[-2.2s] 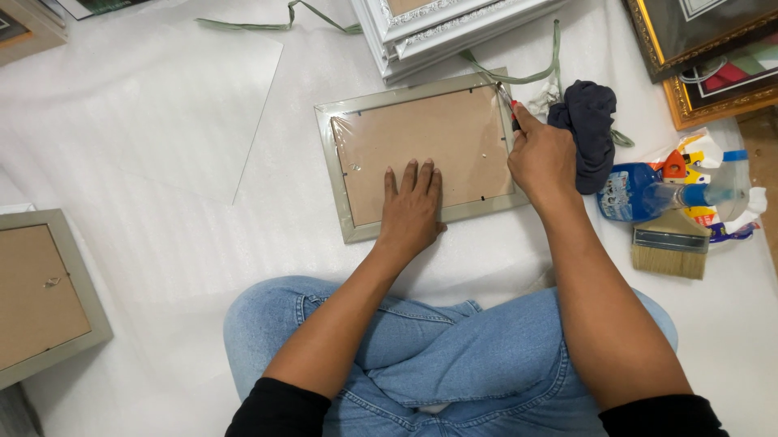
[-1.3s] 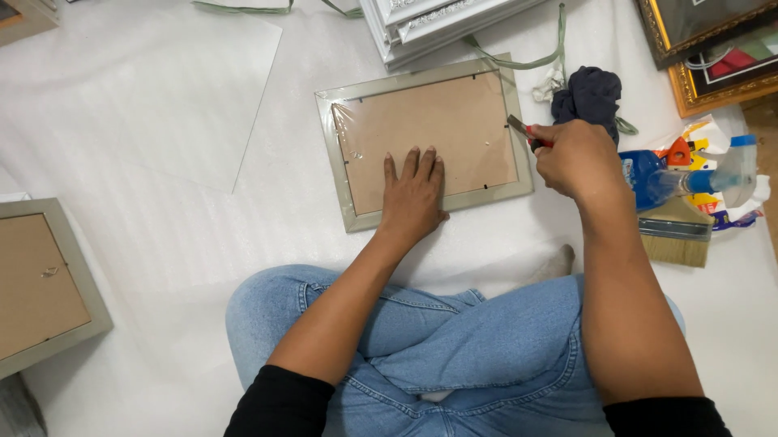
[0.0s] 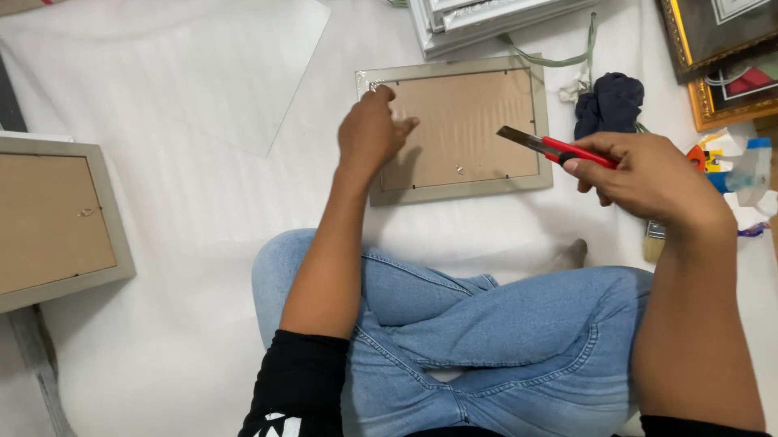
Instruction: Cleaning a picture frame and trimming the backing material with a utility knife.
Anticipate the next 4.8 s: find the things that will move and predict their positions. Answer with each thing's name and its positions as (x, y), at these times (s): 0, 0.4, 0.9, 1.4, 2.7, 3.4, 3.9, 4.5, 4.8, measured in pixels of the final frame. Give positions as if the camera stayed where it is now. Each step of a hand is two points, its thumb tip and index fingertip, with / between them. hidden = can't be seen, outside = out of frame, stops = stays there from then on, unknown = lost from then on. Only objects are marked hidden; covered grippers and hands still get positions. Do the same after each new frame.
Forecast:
small gray-green picture frame with brown backing: (455, 130) (455, 130) (458, 123) (458, 127) (457, 178) (474, 182) (474, 167) (453, 155) (450, 157)
red utility knife: (559, 148) (508, 137) (474, 168) (529, 120) (517, 124) (549, 144) (557, 144) (538, 93) (523, 87)
clear plastic wrap: (455, 130) (455, 130) (458, 123) (458, 127) (457, 178) (474, 182) (474, 167) (453, 155) (450, 157)
left hand: (414, 121)/(390, 97) (388, 150)/(359, 144) (391, 172)/(366, 168) (392, 145)/(363, 159) (397, 179)/(358, 169) (404, 138)/(377, 122) (420, 148)/(387, 158) (481, 165)/(478, 125) (487, 122)/(491, 90)
right hand: (570, 169)/(569, 164) (520, 156)/(521, 140) (489, 177)/(488, 166) (539, 149)/(546, 150) (517, 147)/(527, 141) (549, 177)/(555, 166) (549, 177)/(554, 173) (536, 121)/(543, 91) (526, 116)/(529, 84)

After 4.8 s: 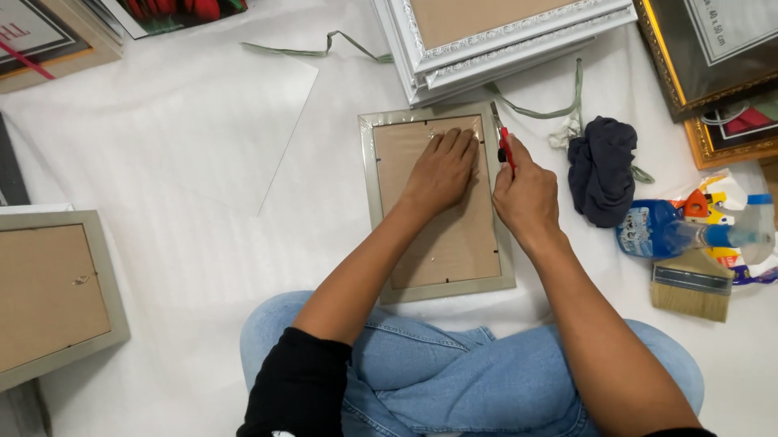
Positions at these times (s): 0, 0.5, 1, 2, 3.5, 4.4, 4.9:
right hand: (508, 169)/(510, 136) (506, 171)/(504, 145) (501, 172)/(502, 147) (505, 167)/(503, 143) (503, 170)/(501, 146) (505, 173)/(502, 148) (513, 179)/(507, 156)

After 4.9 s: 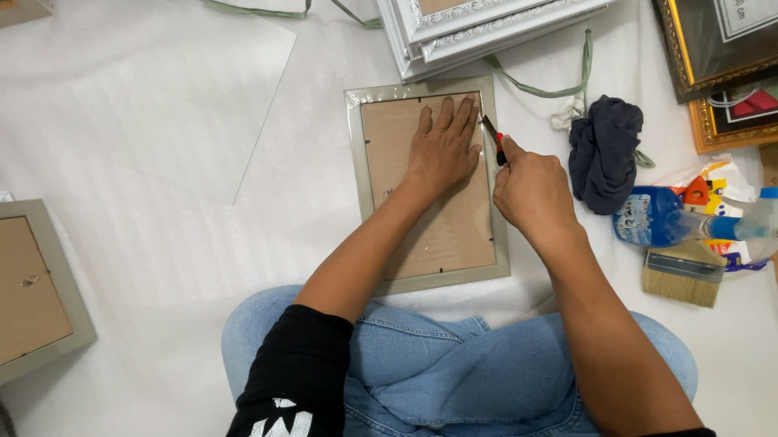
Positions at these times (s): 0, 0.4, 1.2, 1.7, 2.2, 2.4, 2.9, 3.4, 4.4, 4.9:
small gray-green picture frame with brown backing: (428, 186) (429, 184) (428, 183) (426, 183) (429, 185) (429, 183) (431, 176) (430, 174) (432, 170) (430, 168)
red utility knife: (498, 140) (497, 144) (502, 169) (504, 206) (509, 218) (508, 223) (507, 237) (507, 218) (510, 262) (510, 265)
clear plastic wrap: (428, 186) (429, 184) (428, 183) (426, 183) (429, 185) (429, 183) (431, 176) (430, 174) (432, 170) (430, 168)
left hand: (475, 148)/(471, 107) (476, 145)/(471, 108) (477, 146)/(472, 106) (483, 161)/(483, 116) (481, 261)/(477, 178) (486, 254)/(479, 174) (483, 231)/(483, 170) (482, 230)/(482, 170) (487, 226)/(482, 167) (486, 224)/(481, 164)
right hand: (512, 168)/(505, 141) (512, 178)/(505, 149) (519, 196)/(506, 172) (523, 238)/(514, 211) (522, 249)/(515, 216) (522, 258)/(514, 222) (519, 268)/(514, 234) (519, 251)/(514, 216) (525, 298)/(520, 264) (522, 297)/(517, 264)

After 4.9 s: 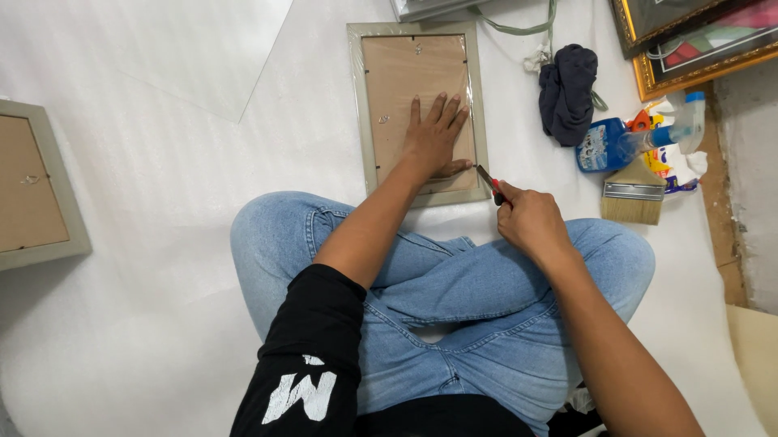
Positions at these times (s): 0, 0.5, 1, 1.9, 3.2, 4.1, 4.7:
small gray-green picture frame with brown backing: (419, 114) (424, 111) (423, 105) (408, 94) stops
red utility knife: (496, 186) (520, 176) (518, 87) (498, 60) (511, 33) (522, 32) (505, 47)
clear plastic wrap: (419, 114) (423, 111) (416, 105) (398, 97) (383, 91) (387, 77) (291, 87)
left hand: (470, 163)/(464, 111) (475, 146)/(466, 93) (469, 179)/(447, 106) (466, 170)/(451, 108) (464, 86)/(443, 37) (416, 101)/(410, 105) (276, 144)/(264, 147)
right hand: (508, 209)/(501, 187) (531, 196)/(523, 177) (522, 107)/(520, 102) (505, 79)/(502, 79) (515, 45)/(511, 72) (523, 50)/(512, 61) (508, 72)/(499, 69)

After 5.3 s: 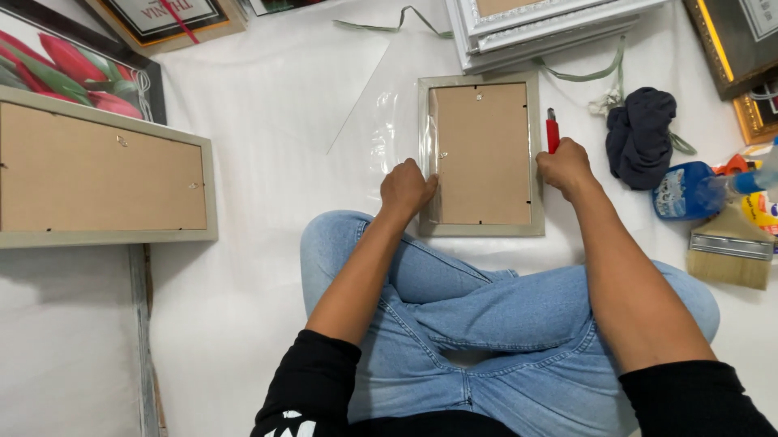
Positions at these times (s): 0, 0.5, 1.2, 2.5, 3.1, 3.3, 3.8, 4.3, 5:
small gray-green picture frame with brown backing: (481, 155) (497, 166) (499, 166) (500, 166) (496, 171) (496, 170) (503, 152) (512, 161) (507, 163)
red utility knife: (552, 132) (558, 148) (523, 115) (511, 129) (518, 133) (518, 129) (502, 109) (490, 129) (490, 124)
clear plastic wrap: (389, 143) (407, 153) (414, 134) stops
left hand: (432, 179)/(414, 177) (442, 183)/(426, 180) (492, 121)/(494, 90) (496, 123)/(496, 88) (504, 101)/(497, 91) (503, 98)/(497, 90) (465, 122)/(436, 101) (463, 137)/(451, 114) (466, 134)/(452, 117)
right hand: (548, 163)/(554, 156) (557, 181)/(570, 173) (531, 105)/(530, 100) (520, 121)/(522, 118) (524, 136)/(525, 133) (522, 133)/(522, 133) (498, 120)/(502, 110) (497, 141)/(499, 127) (492, 132)/(495, 123)

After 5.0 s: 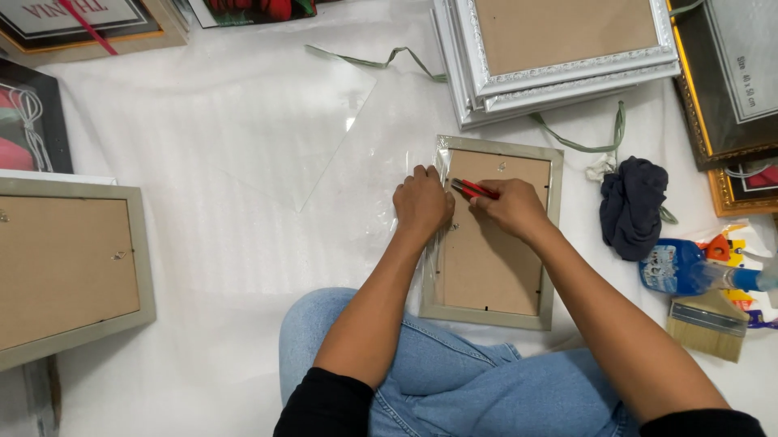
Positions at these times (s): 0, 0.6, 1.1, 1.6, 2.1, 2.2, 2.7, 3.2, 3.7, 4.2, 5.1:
small gray-green picture frame with brown backing: (491, 231) (486, 232) (479, 233) (479, 219) (498, 213) (499, 213) (501, 207) (505, 208) (521, 222) (507, 215) (502, 217)
red utility knife: (474, 191) (492, 235) (529, 202) (539, 201) (568, 205) (564, 208) (567, 208) (570, 213) (521, 221) (473, 237) (454, 242)
clear plastic wrap: (389, 204) (389, 204) (389, 214) (381, 205) (408, 193) (411, 192) (417, 184) (429, 178) (420, 181) stops
left hand: (445, 196)/(428, 174) (439, 178)/(427, 177) (413, 180)/(375, 164) (351, 209)/(343, 205) (375, 205)/(362, 199) (392, 209)/(364, 202) (382, 201)/(374, 199) (407, 230)/(386, 217) (392, 183)/(373, 171) (435, 244)/(411, 219) (421, 238)/(411, 219)
right hand: (478, 202)/(479, 188) (498, 247)/(499, 231) (532, 223)/(529, 217) (531, 224)/(546, 222) (545, 221)/(561, 231) (546, 226)/(558, 236) (548, 228)/(558, 240) (549, 230)/(559, 241) (528, 243)/(530, 222) (479, 251)/(482, 234) (455, 250)/(461, 247)

